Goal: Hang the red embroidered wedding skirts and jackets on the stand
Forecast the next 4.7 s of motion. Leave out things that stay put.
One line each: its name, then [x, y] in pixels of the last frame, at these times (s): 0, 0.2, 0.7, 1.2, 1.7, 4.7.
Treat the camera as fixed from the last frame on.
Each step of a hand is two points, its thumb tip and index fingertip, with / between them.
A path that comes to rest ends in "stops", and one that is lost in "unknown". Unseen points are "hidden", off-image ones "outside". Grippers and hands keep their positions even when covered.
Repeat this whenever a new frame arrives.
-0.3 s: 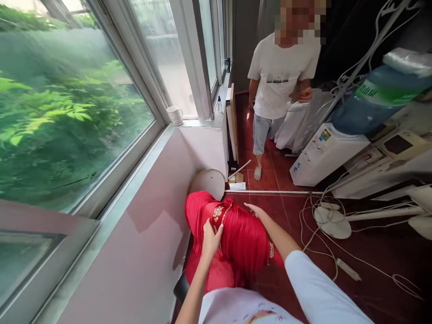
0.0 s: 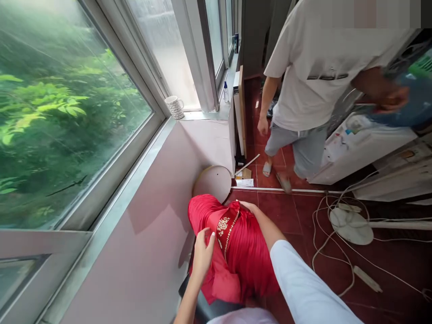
red embroidered pleated skirt: [231, 245] [232, 244] [239, 248] [234, 256] [235, 257] hidden
left hand: [213, 233]/[210, 229] [206, 224]/[206, 221] [236, 207]/[229, 204] [215, 236]/[210, 233] [215, 242]/[207, 230] unknown

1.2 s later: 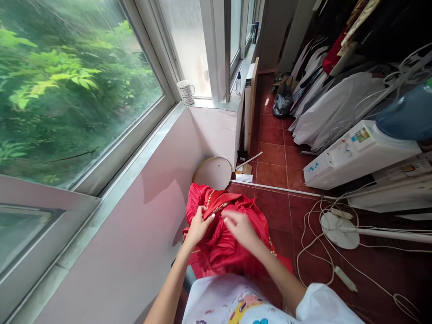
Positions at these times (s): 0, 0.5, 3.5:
right hand: [228, 221]/[221, 213] [235, 202]/[229, 201] unknown

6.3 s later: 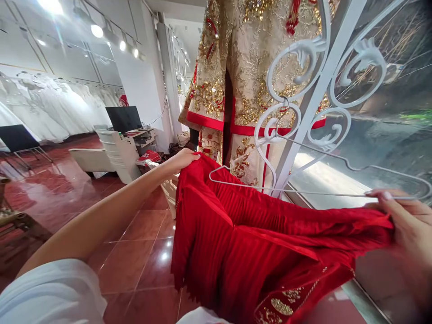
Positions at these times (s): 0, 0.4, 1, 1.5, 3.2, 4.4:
white wire hanger: [300, 168] [302, 173] [301, 172] [298, 171] [259, 161] [268, 165]
red embroidered pleated skirt: [260, 252] [259, 252] [269, 256] [265, 254] [228, 227] [257, 233]
left hand: [205, 158]/[201, 162] [204, 142]/[200, 143] [234, 194]/[223, 196] [218, 164]/[209, 169] [196, 134]/[192, 150] [297, 158]/[293, 155]
right hand: [370, 190]/[368, 195] [350, 201]/[346, 202] [343, 197]/[335, 199] [353, 197]/[339, 193] [311, 189]/[301, 168] [334, 221]/[319, 211]

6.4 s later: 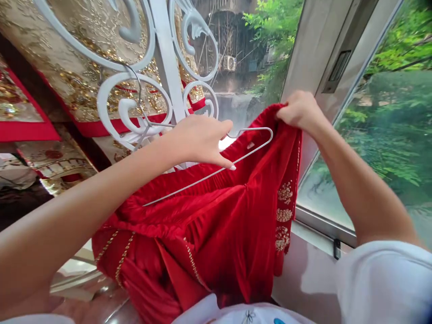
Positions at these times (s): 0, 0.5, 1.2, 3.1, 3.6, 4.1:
white wire hanger: [179, 160] [162, 160] [155, 160] [160, 167] [146, 167] [152, 166]
red embroidered pleated skirt: [196, 233] [200, 234] [182, 242] [184, 261] hidden hidden
left hand: [231, 167]/[225, 137] [226, 152]/[225, 127] [230, 134]/[223, 144] [93, 192]/[61, 236] unknown

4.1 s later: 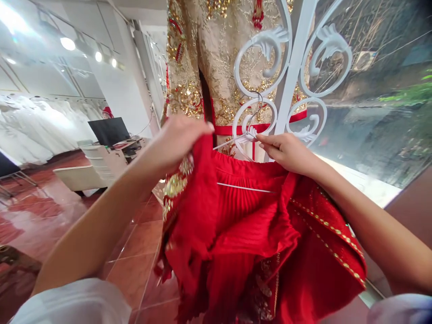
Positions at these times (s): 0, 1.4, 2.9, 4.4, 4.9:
red embroidered pleated skirt: hidden hidden [239, 232] [250, 227] [237, 220]
right hand: [260, 146]/[249, 147] [256, 146]/[247, 147] [292, 168]/[286, 166] unknown

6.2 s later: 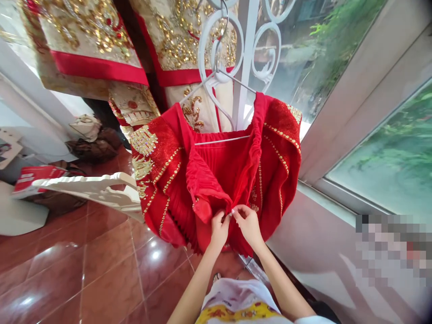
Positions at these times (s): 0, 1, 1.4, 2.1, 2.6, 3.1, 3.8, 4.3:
red embroidered pleated skirt: [219, 180] [226, 180] [227, 178] [231, 177] [232, 172] [236, 178] [230, 173] [227, 174]
left hand: [230, 213]/[231, 215] [228, 206]/[225, 198] [225, 193]/[226, 190] [225, 174]/[223, 184] [251, 214]/[249, 227] [234, 196]/[234, 201] [212, 196]/[212, 199] [157, 225]/[184, 199]
right hand: [233, 209]/[232, 211] [232, 183]/[228, 193] [232, 171]/[229, 181] [235, 170]/[236, 174] [233, 198]/[235, 208] [237, 203]/[238, 212] [238, 205]/[244, 218] [239, 205]/[249, 217]

